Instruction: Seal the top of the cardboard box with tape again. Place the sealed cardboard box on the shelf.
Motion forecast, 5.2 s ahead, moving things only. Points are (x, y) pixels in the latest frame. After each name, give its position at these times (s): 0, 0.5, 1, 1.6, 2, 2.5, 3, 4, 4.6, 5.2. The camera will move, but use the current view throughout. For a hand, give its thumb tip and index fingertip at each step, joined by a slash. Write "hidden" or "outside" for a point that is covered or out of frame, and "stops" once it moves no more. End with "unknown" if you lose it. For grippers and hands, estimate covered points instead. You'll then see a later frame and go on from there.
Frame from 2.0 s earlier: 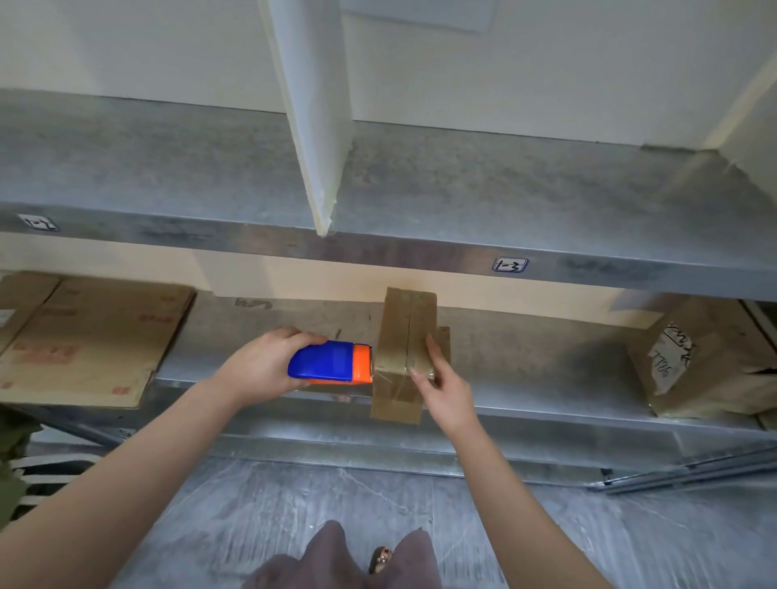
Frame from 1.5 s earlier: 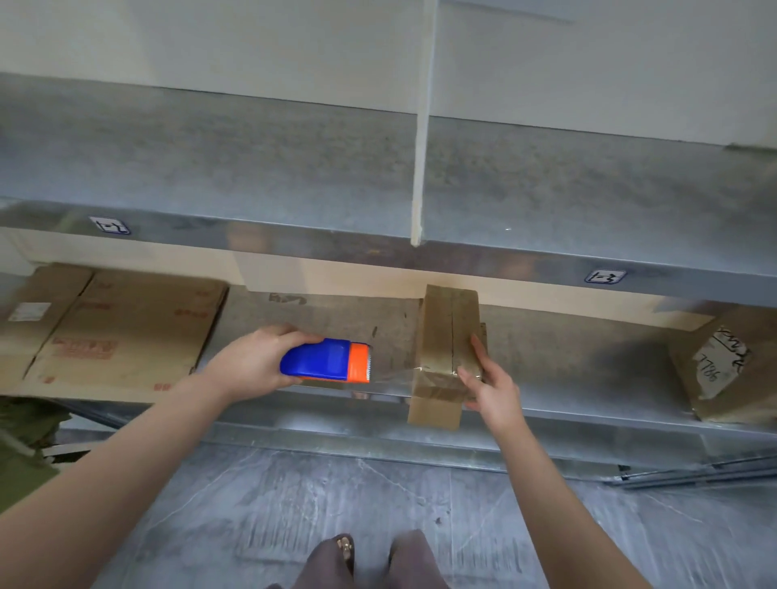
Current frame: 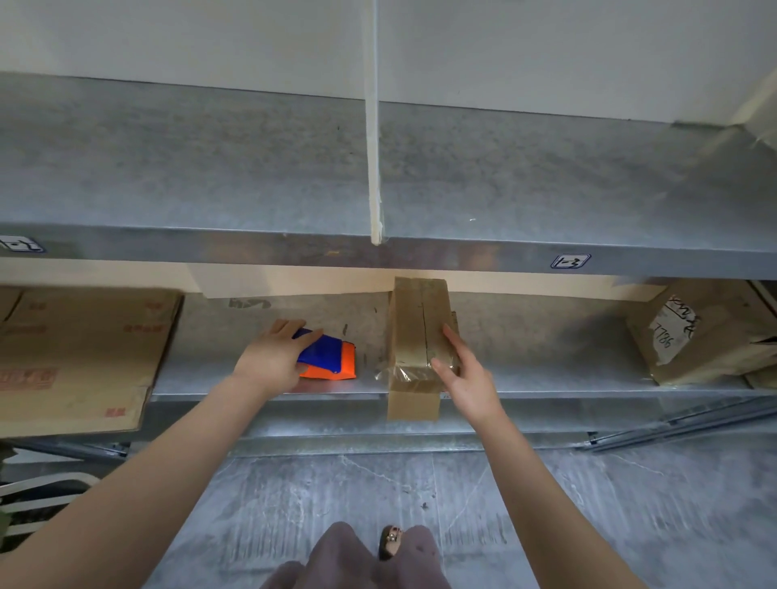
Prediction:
blue and orange tape dispenser: (318, 356) (299, 353) stops
small narrow cardboard box: (420, 345) (424, 342) (429, 341) (432, 338) (430, 339) (433, 338) (434, 337) (465, 335) (448, 331) (458, 327)
left hand: (305, 362)/(319, 326) (406, 386)/(413, 343) (402, 370)/(391, 336) (421, 372)/(405, 347) (413, 376)/(395, 326) (413, 379)/(422, 335) (422, 366)/(411, 320) (449, 308)/(436, 297) (434, 383)/(417, 323) (432, 389)/(425, 342)
right hand: (434, 358)/(445, 325) (451, 381)/(452, 348) (442, 379)/(443, 348) (452, 384)/(454, 343) (457, 384)/(449, 343) (451, 379)/(455, 342) (447, 367)/(462, 333) (473, 363)/(499, 331) (454, 373)/(481, 327) (436, 391)/(461, 364)

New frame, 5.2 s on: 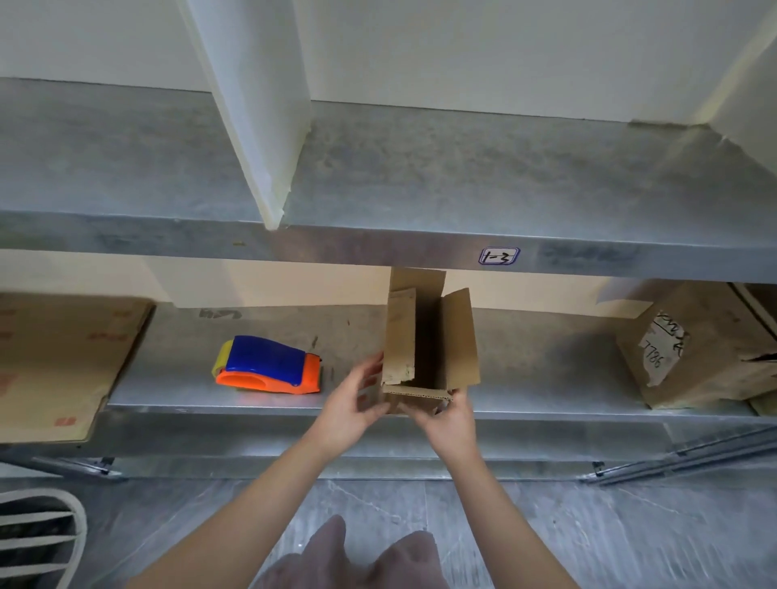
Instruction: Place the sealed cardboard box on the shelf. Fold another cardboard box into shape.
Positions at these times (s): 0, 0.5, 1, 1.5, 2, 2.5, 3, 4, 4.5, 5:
small narrow cardboard box: (426, 340) (496, 338) (634, 345) (624, 351) (628, 352) (635, 346) stops
left hand: (392, 404)/(386, 354) (394, 365)/(405, 318) (583, 396)/(587, 349) (653, 402)/(623, 357) (655, 397)/(622, 352) (636, 425)/(636, 378) (473, 519)/(476, 448) outside outside outside
right hand: (400, 407)/(429, 380) (480, 385)/(510, 350) (658, 408)/(676, 381) (663, 404)/(684, 386) (678, 401)/(685, 398) (705, 442)/(715, 403) (518, 522)/(524, 455) outside (58, 379)/(111, 343) (62, 379)/(106, 335)

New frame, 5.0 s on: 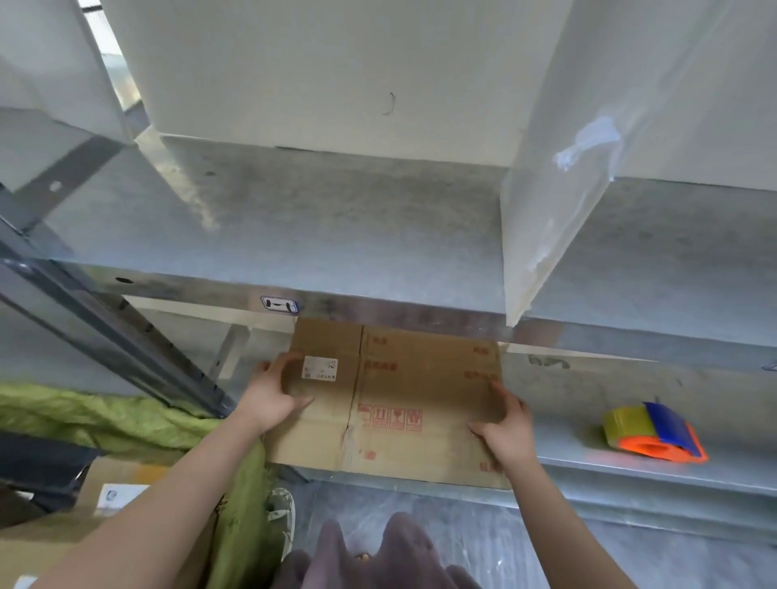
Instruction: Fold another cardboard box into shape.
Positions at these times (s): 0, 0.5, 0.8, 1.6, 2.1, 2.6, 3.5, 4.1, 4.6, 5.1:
cardboard box with red print and white label: (391, 401) (480, 413) (609, 458) outside outside outside outside outside outside outside
left hand: (313, 398)/(302, 357) (409, 431)/(384, 366) (552, 491)/(516, 414) outside outside outside outside outside outside outside
right hand: (470, 425)/(489, 383) (579, 448)/(609, 401) (754, 511)/outside outside outside outside outside outside outside outside

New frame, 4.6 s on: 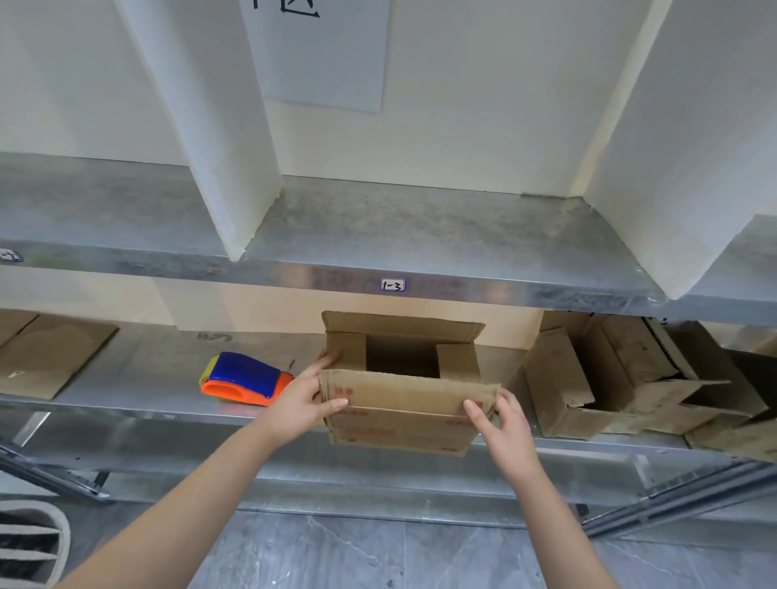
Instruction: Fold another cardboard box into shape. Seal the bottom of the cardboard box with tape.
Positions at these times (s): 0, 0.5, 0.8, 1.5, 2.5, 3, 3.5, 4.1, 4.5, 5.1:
blue and orange tape dispenser: (245, 379) (245, 379) (245, 379) (245, 379) (245, 379) (245, 379) (248, 383) (217, 381) (205, 377) (213, 344)
cardboard box with red print and white label: (403, 386) (408, 387) (399, 377) (390, 378) stops
left hand: (348, 397)/(356, 378) (357, 384)/(348, 352) (351, 373)/(338, 323) (345, 370)/(349, 342) (329, 381)/(334, 346) (222, 391)/(233, 353) (238, 389)/(257, 365) (199, 387)/(223, 362) (193, 379)/(214, 357) (192, 358)/(212, 324)
right hand: (465, 402)/(464, 401) (468, 398)/(483, 381) (455, 388)/(481, 350) (437, 379)/(443, 348) (380, 371)/(378, 341) (243, 391)/(248, 362) (274, 405)/(288, 378) (271, 393)/(283, 373) (271, 388)/(282, 374) (279, 356)/(275, 356)

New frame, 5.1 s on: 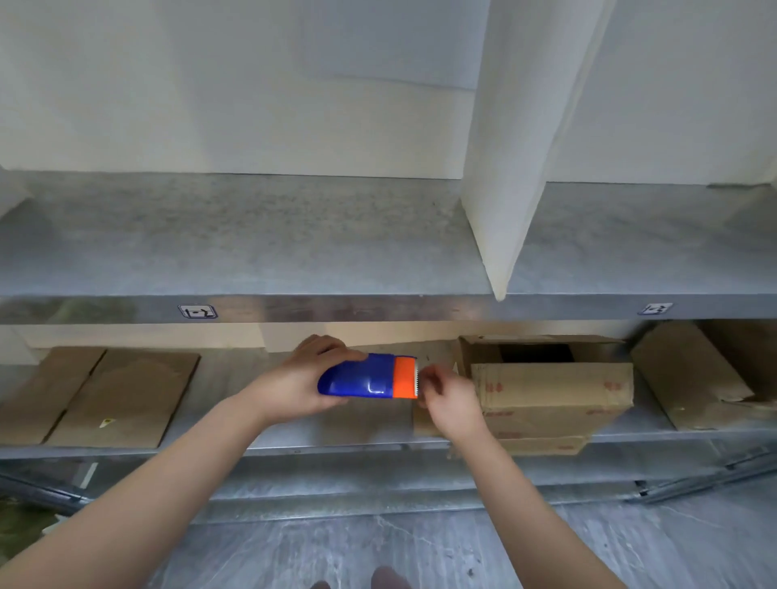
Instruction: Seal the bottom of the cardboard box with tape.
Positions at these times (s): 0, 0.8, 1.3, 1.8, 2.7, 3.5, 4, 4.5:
blue and orange tape dispenser: (362, 375) (554, 345) (564, 346) (530, 349) (504, 351) (489, 355) stops
cardboard box with red print and white label: (540, 392) (540, 392) (540, 392) (540, 392) (540, 392) (540, 392) (476, 401) (483, 404)
left hand: (346, 394)/(361, 354) (533, 366)/(543, 313) (548, 367)/(552, 324) (522, 364)/(511, 329) (488, 373)/(493, 321) (473, 371)/(480, 323) (469, 370)/(481, 327) (466, 374)/(475, 326)
right hand: (425, 379)/(418, 379) (622, 345)/(621, 349) (636, 353)/(631, 358) (625, 355)/(626, 365) (570, 370)/(564, 370) (535, 376)/(546, 379) (516, 410)/(532, 359) (522, 407)/(532, 346)

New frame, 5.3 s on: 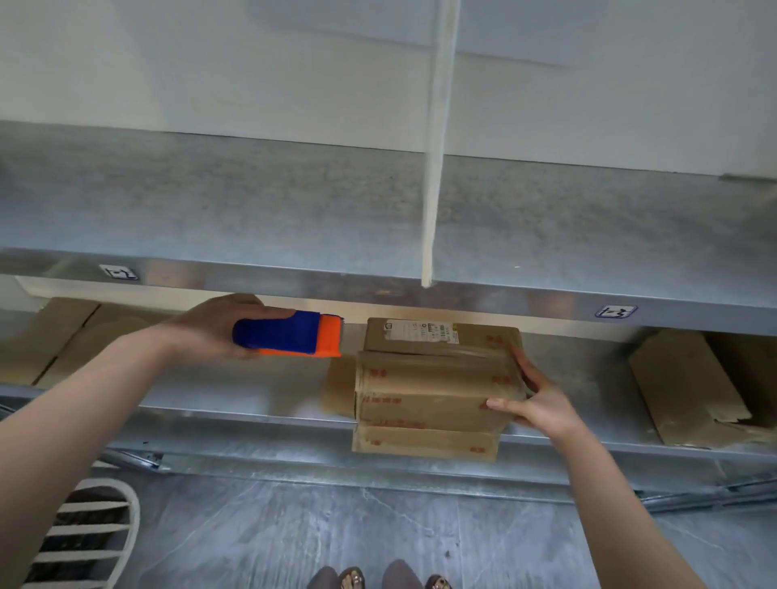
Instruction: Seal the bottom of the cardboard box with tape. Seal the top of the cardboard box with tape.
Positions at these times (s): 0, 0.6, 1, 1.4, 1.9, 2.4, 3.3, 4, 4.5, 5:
blue and orange tape dispenser: (282, 334) (304, 349) (310, 367) (321, 375) (279, 374) (267, 375) stops
cardboard box with red print and white label: (435, 385) (431, 381) (432, 378) (434, 379) (435, 380) (438, 385) (440, 381) (446, 395) (437, 413) (438, 394)
left hand: (261, 351)/(293, 307) (285, 363)/(317, 325) (295, 389)/(313, 343) (309, 385)/(333, 358) (269, 384)/(285, 349) (365, 369)/(356, 332) (383, 392)/(369, 340) (397, 369)/(404, 358) (395, 401)/(389, 352) (421, 452)/(385, 374)
right hand: (483, 404)/(509, 341) (481, 404)/(505, 341) (482, 402)/(506, 341) (484, 403)/(506, 342) (486, 403)/(506, 342) (483, 403)/(507, 341) (481, 390)/(511, 348) (480, 385)/(478, 358) (480, 404)/(520, 391) (447, 384)/(462, 354)

